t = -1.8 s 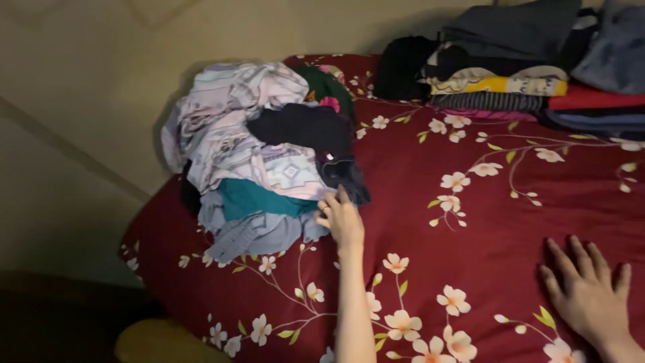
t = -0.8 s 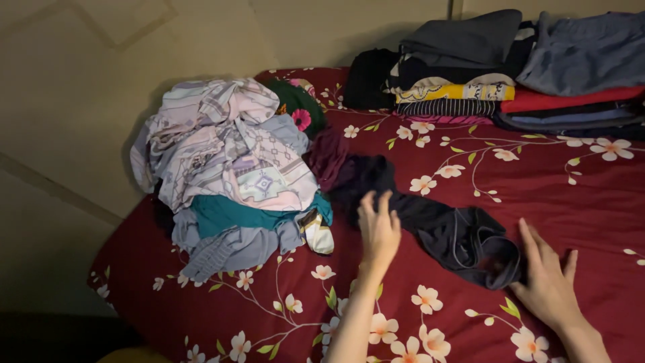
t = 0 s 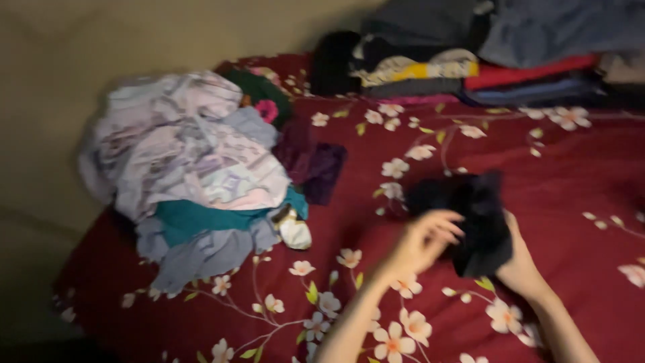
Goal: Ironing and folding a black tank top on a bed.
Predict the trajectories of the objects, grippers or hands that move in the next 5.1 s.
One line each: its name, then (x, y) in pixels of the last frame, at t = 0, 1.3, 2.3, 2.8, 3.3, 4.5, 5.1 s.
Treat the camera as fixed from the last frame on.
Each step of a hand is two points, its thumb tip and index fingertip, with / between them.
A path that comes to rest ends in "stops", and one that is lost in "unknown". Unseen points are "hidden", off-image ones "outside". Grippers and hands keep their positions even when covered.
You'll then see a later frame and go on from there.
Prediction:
black tank top: (472, 220) (480, 247) (527, 117) (486, 205) (481, 198) stops
left hand: (447, 234)/(457, 219) (398, 211)/(403, 209) (324, 136)/(333, 120) (459, 233)/(450, 204) (457, 239)/(450, 210) (458, 243)/(452, 216) (483, 297)/(480, 289)
right hand: (477, 250)/(485, 212) (616, 215)/(585, 226) outside (486, 242)/(491, 208) (483, 248)/(483, 218) (483, 249)/(482, 219) (542, 247)/(528, 234)

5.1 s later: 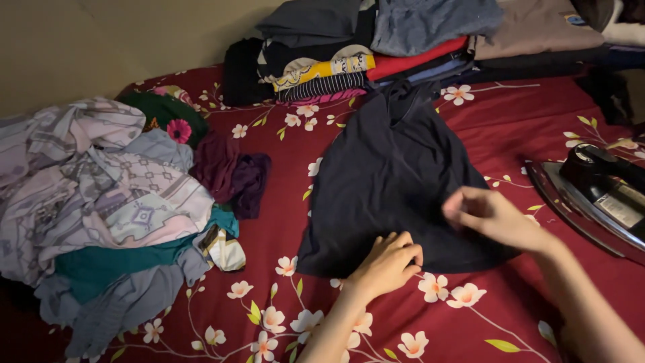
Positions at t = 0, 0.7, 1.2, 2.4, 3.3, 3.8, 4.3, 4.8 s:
black tank top: (398, 182) (413, 183) (410, 206) (427, 189) (431, 189) (419, 232) (414, 230) (405, 223)
left hand: (419, 272)/(415, 265) (366, 222)/(375, 217) (322, 215)/(308, 178) (314, 232)/(312, 191) (376, 257)/(377, 214) (370, 226)/(360, 220) (390, 225)/(383, 216) (387, 220)/(358, 190)
right hand: (456, 214)/(444, 205) (459, 208)/(474, 180) (474, 222)/(472, 187) (529, 126)/(536, 122) (508, 99)/(515, 92) (463, 179)/(467, 157) (448, 239)/(444, 224) (427, 193)/(420, 181)

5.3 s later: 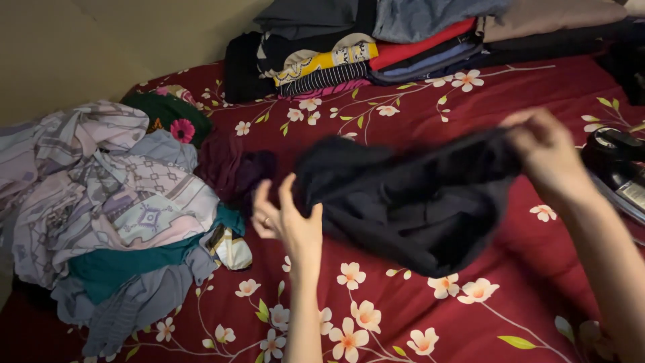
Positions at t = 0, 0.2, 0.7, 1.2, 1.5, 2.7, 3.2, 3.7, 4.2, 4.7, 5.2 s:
black tank top: (408, 202) (403, 215) (404, 213) (394, 214) (391, 209) (386, 211) (421, 182) (412, 206) (420, 166) (396, 182) (393, 181)
left hand: (321, 206)/(293, 178) (331, 208)/(313, 195) (384, 225)/(373, 219) (316, 197)/(310, 200) (399, 212)/(383, 233) (356, 232)/(320, 171) (288, 208)/(233, 174) (294, 213)/(195, 195) (312, 91)/(264, 52) (400, 261)/(392, 232) (338, 162)/(332, 157)
right hand: (517, 131)/(511, 123) (477, 182)/(483, 154) (430, 202)/(429, 194) (457, 226)/(434, 214) (442, 205)/(429, 182) (426, 205)/(424, 191) (530, 128)/(507, 104) (582, 108)/(594, 75) unknown

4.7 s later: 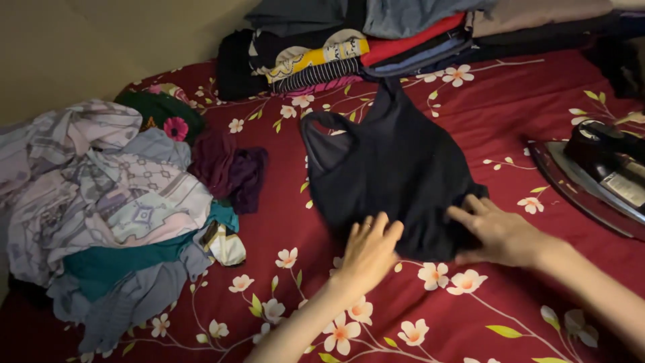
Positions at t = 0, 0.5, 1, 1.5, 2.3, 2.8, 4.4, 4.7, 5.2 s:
black tank top: (398, 176) (395, 176) (386, 176) (396, 166) (397, 196) (418, 178) (418, 183) (404, 139) (423, 115)
left hand: (403, 255)/(395, 227) (340, 158)/(333, 153) (405, 211)/(377, 190) (320, 187)/(297, 157) (378, 240)/(363, 209) (293, 184)/(293, 182) (195, 212)/(175, 174) (218, 94)/(205, 72) (223, 187)/(235, 160)
right hand: (463, 255)/(453, 214) (462, 151)/(472, 134) (436, 234)/(444, 197) (523, 154)/(528, 152) (536, 198)/(509, 193) (555, 161)/(571, 128) unknown

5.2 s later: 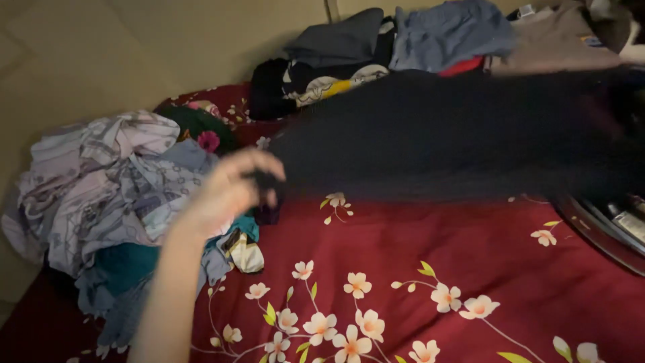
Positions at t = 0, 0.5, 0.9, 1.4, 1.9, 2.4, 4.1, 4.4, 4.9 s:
black tank top: (448, 141) (434, 249) (432, 249) (434, 253) (429, 251) (434, 262) (428, 79) (417, 187) (422, 206)
left hand: (259, 192)/(273, 169) (310, 268)/(321, 268) (360, 181)/(356, 171) (359, 179)/(353, 174) (320, 170)/(315, 164) (331, 195)/(321, 197) (275, 129)/(275, 115) (315, 240)/(320, 233) (312, 262)/(317, 262)

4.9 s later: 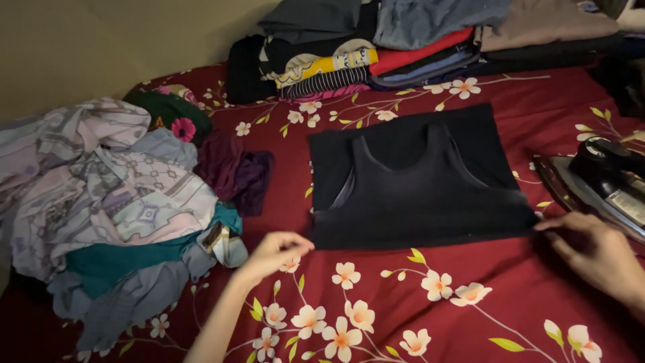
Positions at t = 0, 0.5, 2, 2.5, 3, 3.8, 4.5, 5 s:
black tank top: (415, 184) (411, 186) (416, 214) stops
black clothes iron: (600, 185) (600, 185) hidden (509, 186) (484, 140) (460, 147) (424, 143) (417, 189)
left hand: (305, 246)/(310, 246) (316, 200)/(309, 203) (353, 187)/(343, 165) (347, 185)/(326, 165) (344, 186)/(323, 166) (347, 187)/(326, 167) (346, 187)/(326, 166) (338, 185)/(328, 165)
right hand: (551, 239)/(540, 225) (509, 203)/(503, 178) unknown

